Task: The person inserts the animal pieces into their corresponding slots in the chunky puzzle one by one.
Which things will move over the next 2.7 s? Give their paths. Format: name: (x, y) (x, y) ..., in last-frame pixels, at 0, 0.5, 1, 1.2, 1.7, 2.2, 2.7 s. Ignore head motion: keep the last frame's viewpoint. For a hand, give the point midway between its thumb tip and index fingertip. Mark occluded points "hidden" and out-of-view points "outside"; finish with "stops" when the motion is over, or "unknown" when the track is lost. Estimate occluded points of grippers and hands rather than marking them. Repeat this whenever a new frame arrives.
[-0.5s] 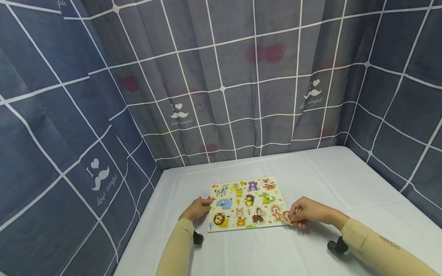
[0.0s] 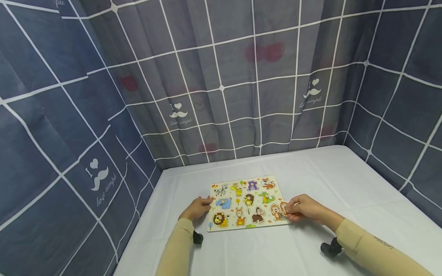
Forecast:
monkey puzzle piece: (285, 209) (276, 212) stops
right hand: (286, 214) (282, 212) (279, 213) (276, 215) stops

